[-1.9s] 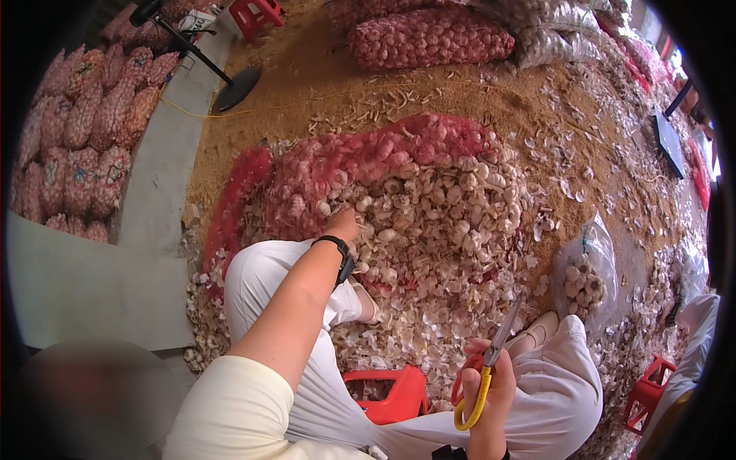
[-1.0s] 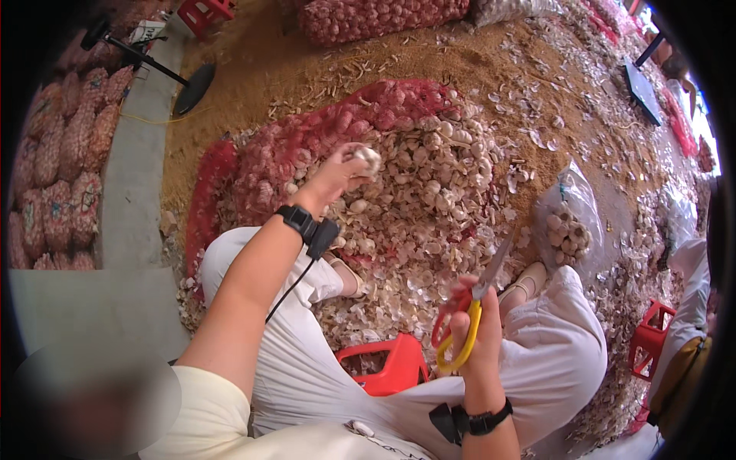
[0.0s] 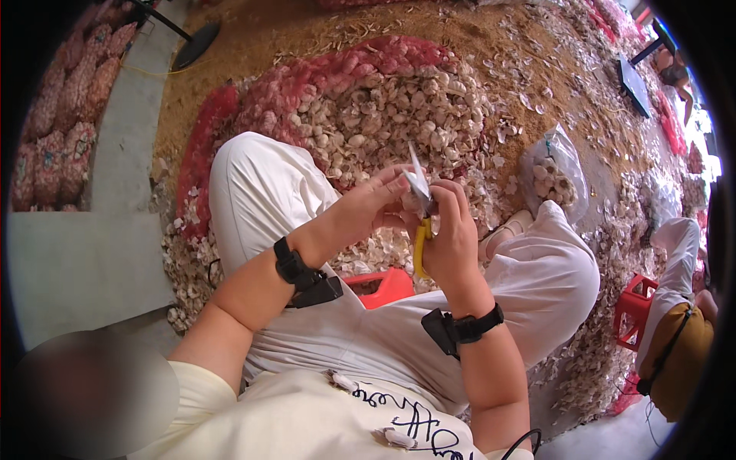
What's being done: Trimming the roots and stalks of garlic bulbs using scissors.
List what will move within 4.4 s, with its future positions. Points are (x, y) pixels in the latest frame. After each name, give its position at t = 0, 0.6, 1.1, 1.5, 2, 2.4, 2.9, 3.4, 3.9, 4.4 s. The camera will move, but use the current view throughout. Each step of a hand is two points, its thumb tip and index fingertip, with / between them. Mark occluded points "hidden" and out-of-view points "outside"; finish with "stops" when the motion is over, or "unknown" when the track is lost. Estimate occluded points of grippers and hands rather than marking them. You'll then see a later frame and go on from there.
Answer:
scissors with red and yellow handles: (424, 214) (465, 188) (431, 211) (425, 216) (447, 202) (439, 206) (449, 200) (442, 204) (447, 202) (455, 198)
white garlic bulb: (414, 193) (410, 197) (393, 165) (397, 174) (398, 178) (413, 197) (419, 190) (409, 199) (409, 200) (415, 196)
left hand: (401, 177)/(422, 173) (409, 187)/(425, 183) (378, 150)/(404, 156) (396, 170)/(402, 156) (387, 158)/(416, 168) (410, 186)/(423, 170) (409, 191)/(405, 181) (413, 201)/(410, 188) (393, 168)/(395, 190) (416, 203)/(411, 178)
right hand: (411, 209)/(430, 188) (445, 177)/(450, 172) (410, 225)/(430, 189) (400, 222)/(419, 201) (425, 200)/(432, 186) (412, 207)/(422, 182) (420, 205)/(435, 174) (412, 212)/(422, 183) (418, 218)/(422, 183) (428, 200)/(436, 191)

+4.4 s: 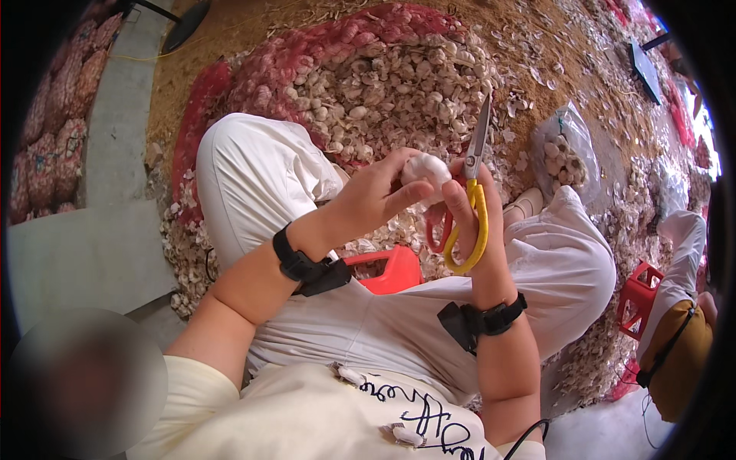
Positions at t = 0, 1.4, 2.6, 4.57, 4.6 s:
white garlic bulb: (425, 177) (437, 175) (441, 173) (427, 175) (427, 175)
left hand: (427, 188)/(420, 156) (429, 182)/(433, 156) (417, 184)/(415, 174) (428, 171)/(423, 159) (427, 171)/(423, 158)
right hand: (440, 183)/(448, 172) (451, 176)/(447, 165) (459, 170)/(459, 161) (437, 173)/(446, 157) (438, 172)/(446, 157)

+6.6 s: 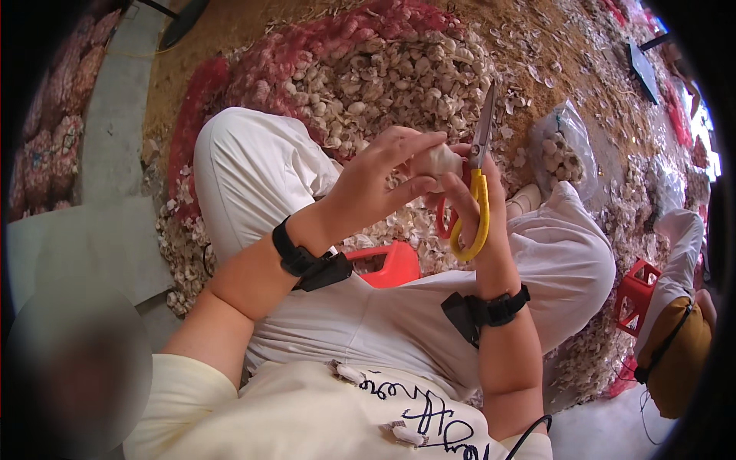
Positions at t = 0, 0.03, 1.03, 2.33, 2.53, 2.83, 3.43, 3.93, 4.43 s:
scissors with red and yellow handles: (475, 171) (476, 171) (472, 176) (487, 171) (468, 175) (472, 176) (486, 173) (467, 220) (432, 229)
white garlic bulb: (436, 166) (436, 165) (441, 177) (421, 162) (412, 168) (428, 158) (440, 166) (401, 129) (390, 118)
left hand: (435, 181)/(442, 141) (435, 187)/(442, 134) (428, 191)/(432, 168) (431, 188)/(427, 135) (430, 193)/(417, 139) (415, 153)/(417, 133) (430, 184)/(431, 139) (401, 149)/(404, 102) (398, 145)/(386, 86)
right hand: (451, 168)/(455, 153) (449, 169)/(454, 152) (448, 171)/(449, 154) (476, 164)/(465, 147) (445, 173)/(440, 156) (439, 180)/(446, 147) (469, 169)/(461, 143) (500, 228)/(426, 190) (467, 235)/(388, 218)

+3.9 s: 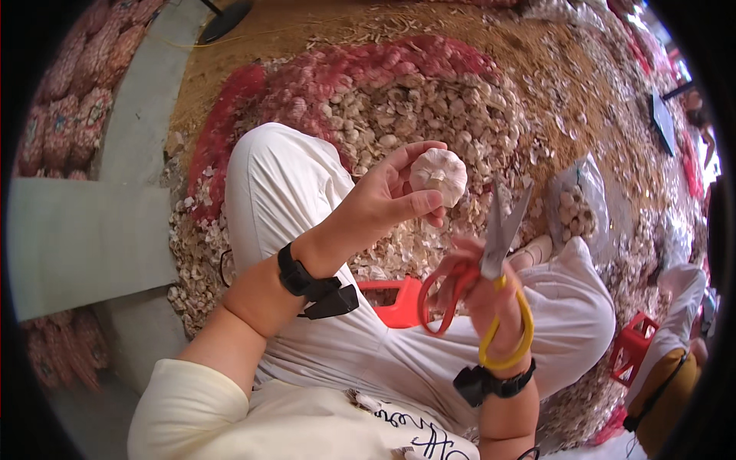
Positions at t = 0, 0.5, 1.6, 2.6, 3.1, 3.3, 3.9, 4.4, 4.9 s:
scissors with red and yellow handles: (490, 274) (457, 279) (460, 274) (460, 271) (459, 272) (456, 270) (459, 269) (469, 265) (481, 247)
white garlic bulb: (438, 177) (430, 166) (435, 175) (434, 175) (434, 175) (431, 173) (432, 175) (439, 185) (458, 215)
left hand: (437, 200)/(442, 150) (435, 195)/(428, 131) (443, 205)/(437, 143) (442, 202)/(434, 141) (442, 207)/(435, 142) (438, 199)/(429, 138) (440, 202)/(432, 141) (444, 209)/(440, 151) (462, 233)/(453, 191)
right hand: (520, 287)/(454, 239) (490, 290)/(415, 261) (497, 285)/(421, 254) (498, 277)/(422, 252) (498, 279)/(421, 252) (487, 276)/(421, 253) (490, 275)/(421, 252) (507, 274)/(434, 243) (454, 249)/(467, 216)

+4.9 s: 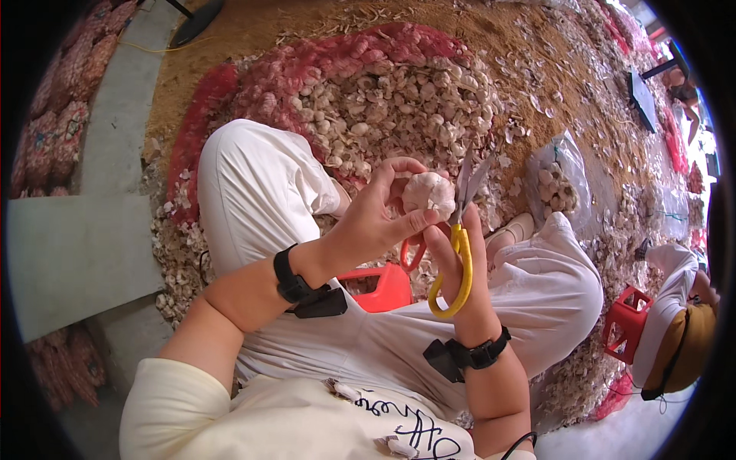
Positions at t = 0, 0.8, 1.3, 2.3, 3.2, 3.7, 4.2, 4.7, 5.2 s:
scissors with red and yellow handles: (455, 228) (463, 224) (464, 225) (441, 229) (456, 220) (440, 233) (451, 234) (447, 220) (517, 214)
white garlic bulb: (429, 197) (427, 213) (428, 215) (411, 223) (433, 211) (411, 229) (418, 226) (423, 206) (557, 215)
left hand: (433, 214)/(423, 173) (415, 190)/(415, 190) (426, 208)/(429, 157) (416, 196)/(409, 206) (425, 220)/(435, 187) (412, 200)/(416, 210) (416, 186)/(416, 193) (410, 205)/(395, 204) (404, 218)/(400, 211)
right hand: (427, 231)/(440, 197) (443, 225)/(444, 195) (429, 231)/(442, 197) (411, 241)/(422, 195) (427, 224)/(450, 180) (413, 247)/(430, 190) (417, 249)/(434, 189) (428, 209)/(428, 196) (517, 198)/(511, 190)

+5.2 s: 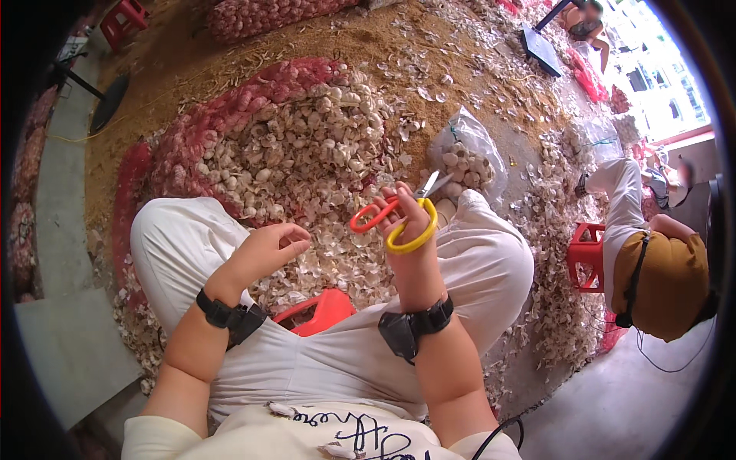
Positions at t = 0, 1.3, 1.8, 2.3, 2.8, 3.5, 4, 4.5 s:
scissors with red and yellow handles: (412, 205) (504, 216) (503, 214) (495, 203) (522, 198) (569, 188) (386, 188) (383, 184)
white garlic bulb: (452, 191) hidden (459, 154) hidden hidden hidden hidden hidden
clear plastic bag of garlic: (467, 160) (467, 160) (467, 160) (470, 163) (473, 139) (437, 149) stops
left hand: (306, 245)/(305, 239) (428, 193)/(438, 188) (464, 153)/(456, 159) (442, 150)/(435, 145) (447, 104)/(446, 99) (323, 168)/(317, 169) (256, 175)/(248, 167) (276, 147)/(273, 139)
right hand: (405, 191)/(400, 185) (499, 206)/(500, 210) (497, 204)/(499, 206) (492, 193)/(490, 194) (523, 191)/(515, 183) (564, 181)/(555, 170) (374, 185)/(368, 177) (369, 187)/(366, 183)

